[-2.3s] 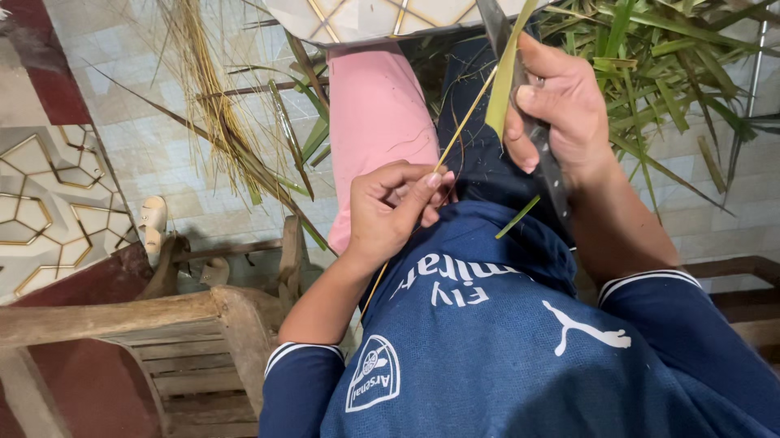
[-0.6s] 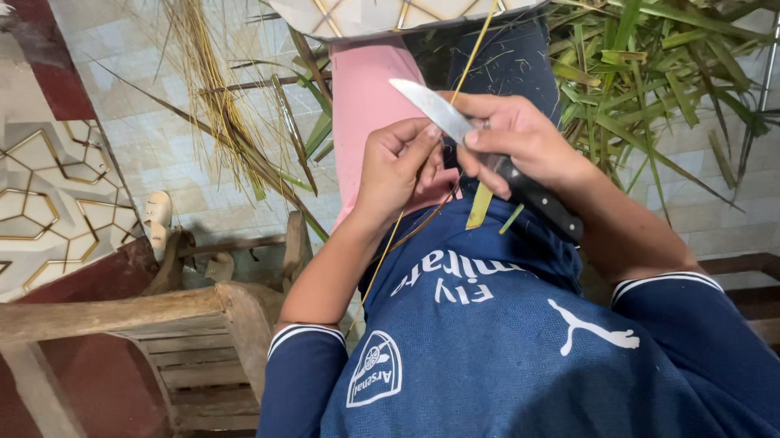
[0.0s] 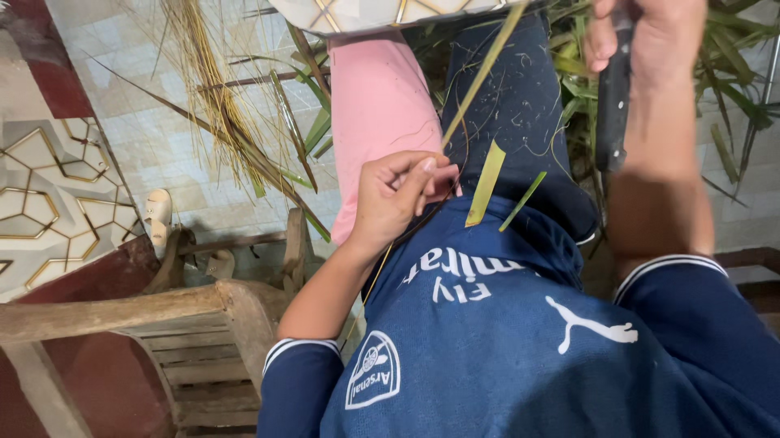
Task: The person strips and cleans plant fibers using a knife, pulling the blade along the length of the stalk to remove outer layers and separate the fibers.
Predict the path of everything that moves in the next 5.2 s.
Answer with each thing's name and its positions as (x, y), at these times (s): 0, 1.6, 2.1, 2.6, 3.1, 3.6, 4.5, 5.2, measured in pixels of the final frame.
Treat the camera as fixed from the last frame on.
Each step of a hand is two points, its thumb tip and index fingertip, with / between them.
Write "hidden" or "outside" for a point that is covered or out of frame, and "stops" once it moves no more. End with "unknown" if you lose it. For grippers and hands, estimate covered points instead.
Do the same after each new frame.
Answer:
black-handled knife: (617, 61) (510, 138) (514, 116) (512, 129) (513, 77) (503, 139) (510, 152) (505, 141)
thin yellow-green palm leaf stalk: (453, 128) (133, 53) hidden hidden hidden hidden hidden hidden
yellow-brown palm leaf stalk: hidden hidden hidden hidden (446, 44) (465, 47) (474, 73) (475, 62)
left hand: (433, 165)/(447, 159) (184, 111)/(162, 103) unknown
right hand: outside/(601, 4) (505, 164)/(502, 152) (484, 140)/(495, 134) (498, 105)/(478, 97) (495, 49)/outside (487, 124)/(455, 60) (496, 134)/(473, 85) (493, 123)/(471, 70)

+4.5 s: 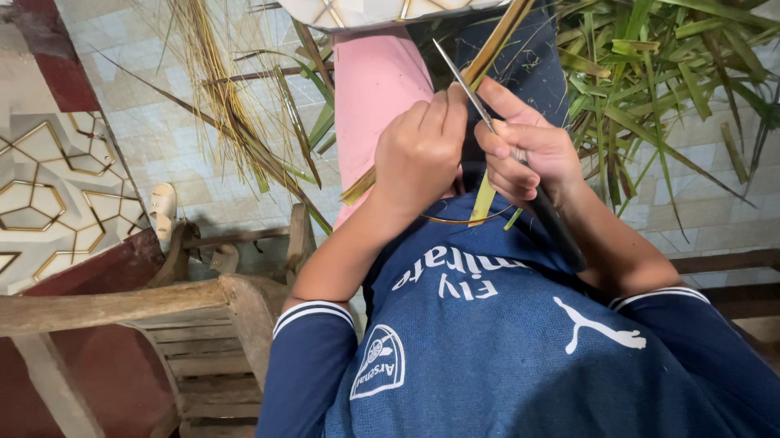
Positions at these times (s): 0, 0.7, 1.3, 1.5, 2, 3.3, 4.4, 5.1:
black-handled knife: (512, 152) (506, 141) (510, 146) (502, 145) (509, 137) (510, 143) (528, 120) (496, 160)
yellow-brown palm leaf stalk: (475, 71) (476, 60) (470, 60) (467, 61) (465, 71) (470, 104) (470, 117) (461, 119)
left hand: (445, 111)/(454, 88) (431, 106)/(458, 90) (442, 109)/(449, 94) (443, 116)/(446, 106) (411, 149)/(431, 129) (459, 165)/(464, 163) (458, 165)/(460, 122) (463, 146)/(470, 121)
right hand: (498, 133)/(475, 83) (494, 123)/(472, 68) (487, 126)/(459, 79) (479, 119)/(459, 74) (483, 109)/(456, 78) (498, 121)/(497, 54) (512, 93)/(511, 33) (483, 136)/(471, 83)

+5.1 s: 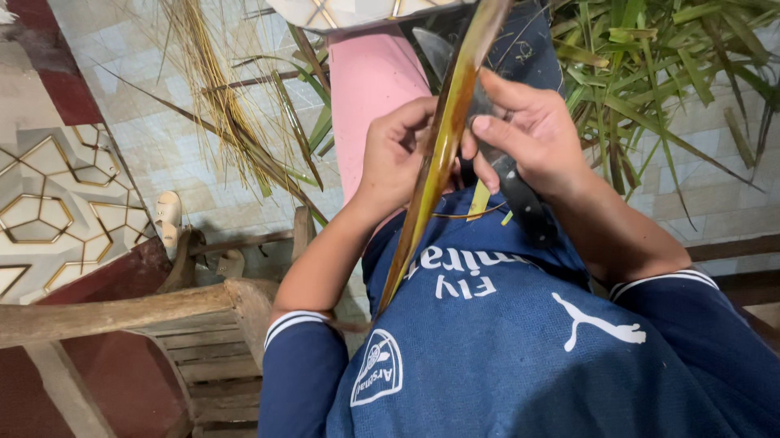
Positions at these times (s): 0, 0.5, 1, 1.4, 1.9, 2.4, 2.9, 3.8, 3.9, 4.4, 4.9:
black-handled knife: (490, 148) (519, 121) (519, 114) (546, 103) (559, 106) (599, 91) (557, 118) (530, 138) (551, 127) (534, 90) (511, 83)
yellow-brown palm leaf stalk: (453, 109) (489, 102) (477, 101) (463, 95) (458, 93) (456, 105) (456, 114) (484, 137) (484, 137) (487, 99) (464, 98)
left hand: (457, 137)/(463, 111) (463, 135)/(468, 107) (454, 141)/(460, 117) (448, 145)/(446, 157) (450, 149)/(447, 149) (415, 143)/(424, 139) (419, 150)/(418, 165) (455, 148)/(465, 155) (451, 142)/(464, 150) (475, 112)/(481, 96) (446, 106)/(452, 97)
right hand: (476, 125)/(461, 73) (503, 97)/(489, 38) (505, 95)/(496, 36) (531, 66)/(524, 26) (548, 66)/(553, 14) (593, 42)/(581, 4) (545, 105)/(525, 50) (527, 141)/(510, 81) (558, 119)/(543, 74) (497, 65)/(502, 79) (475, 52)/(470, 42)

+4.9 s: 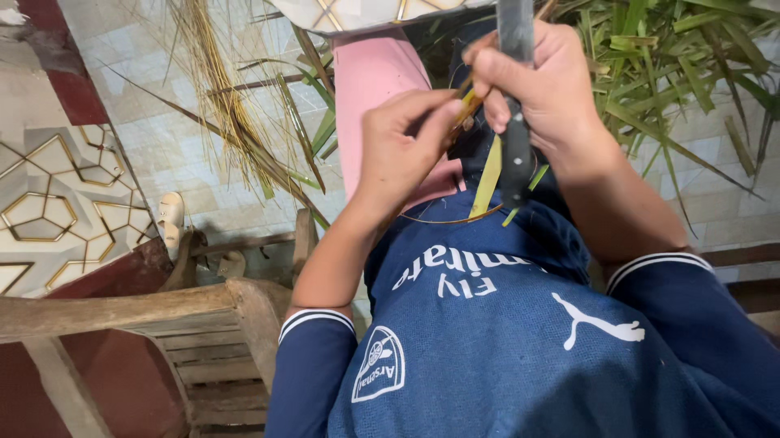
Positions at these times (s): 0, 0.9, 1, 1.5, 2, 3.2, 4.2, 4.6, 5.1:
black-handled knife: (516, 85) (609, 60) (553, 104) (508, 126) (500, 139) (568, 115) (493, 162) (484, 164) (492, 150)
yellow-brown palm leaf stalk: (469, 100) (466, 101) (460, 103) (457, 109) (447, 123) (442, 131) (453, 112) stops
left hand: (452, 106)/(458, 97) (430, 123)/(436, 126) (430, 115)/(435, 116) (427, 136)/(426, 126) (409, 165)/(411, 153) (366, 194)/(375, 185) (424, 154)/(438, 148) (433, 149)/(442, 131) (423, 148)/(434, 143)
right hand: (481, 54)/(476, 45) outside/(547, 23) (521, 47)/(497, 38) (496, 112)/(470, 57) (485, 133)/(460, 78) (546, 84)/(538, 27) (484, 146)/(452, 86) (477, 148)/(451, 94) (481, 130)/(459, 79)

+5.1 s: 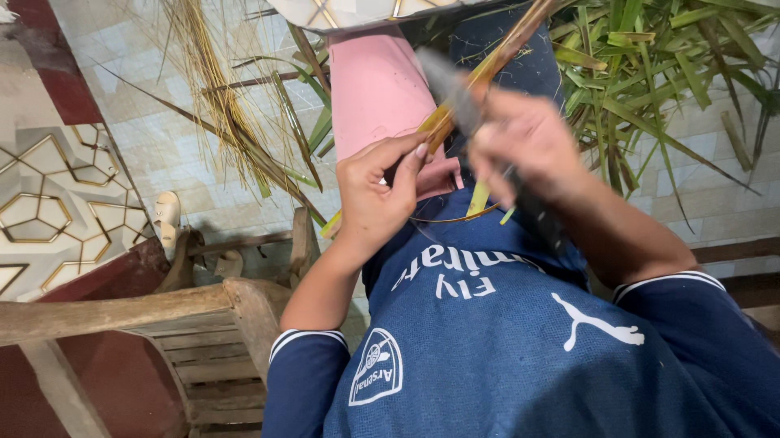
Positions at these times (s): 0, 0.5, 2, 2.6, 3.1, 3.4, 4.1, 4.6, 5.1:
black-handled knife: (490, 148) (490, 155) (504, 142) (511, 137) (502, 154) (515, 138) (523, 126) (587, 103) (599, 106)
yellow-brown palm leaf stalk: (448, 112) (449, 113) (450, 118) (460, 101) (460, 98) (459, 102) (461, 100) (463, 104) (452, 109)
left hand: (420, 147)/(431, 142) (439, 135)/(448, 121) (426, 157)/(437, 150) (465, 128)/(471, 117) (460, 134)/(466, 134) (462, 140)/(472, 140) (468, 132)/(478, 127) (435, 151)/(443, 147) (411, 150)/(419, 151)
right hand: (479, 128)/(456, 76) (481, 137)/(456, 74) (499, 126)/(470, 69) (504, 125)/(482, 59) (491, 147)/(454, 94) (504, 137)/(470, 85) (516, 113)/(487, 67) (579, 61)/(560, 43) (587, 51)/(577, 53)

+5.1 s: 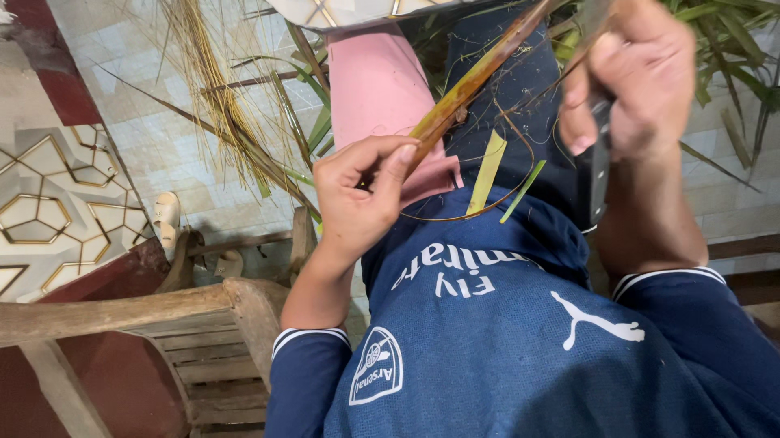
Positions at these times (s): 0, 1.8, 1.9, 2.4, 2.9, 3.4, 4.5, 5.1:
black-handled knife: (597, 103) (623, 56) (551, 76) (510, 69) (531, 80) (503, 150) (538, 107) (561, 100)
yellow-brown palm leaf stalk: (451, 107) (256, 119) (255, 102) (442, 47) (445, 65) (457, 84) (464, 105) (471, 110)
left hand: (410, 149)/(418, 149) (175, 98)/(171, 62) (109, 137)/(68, 74) (422, 126)/(431, 125) (431, 104)/(433, 139) (454, 127)/(469, 127) (441, 164)/(455, 160) (445, 176)/(454, 163)
right hand: (586, 49)/(575, 51) outside/(616, 16) (508, 43)/(498, 67) outside/(498, 9) (531, 13)/(492, 67) (479, 140)/(439, 92) (514, 77)/(489, 20) (530, 50)/(525, 44)

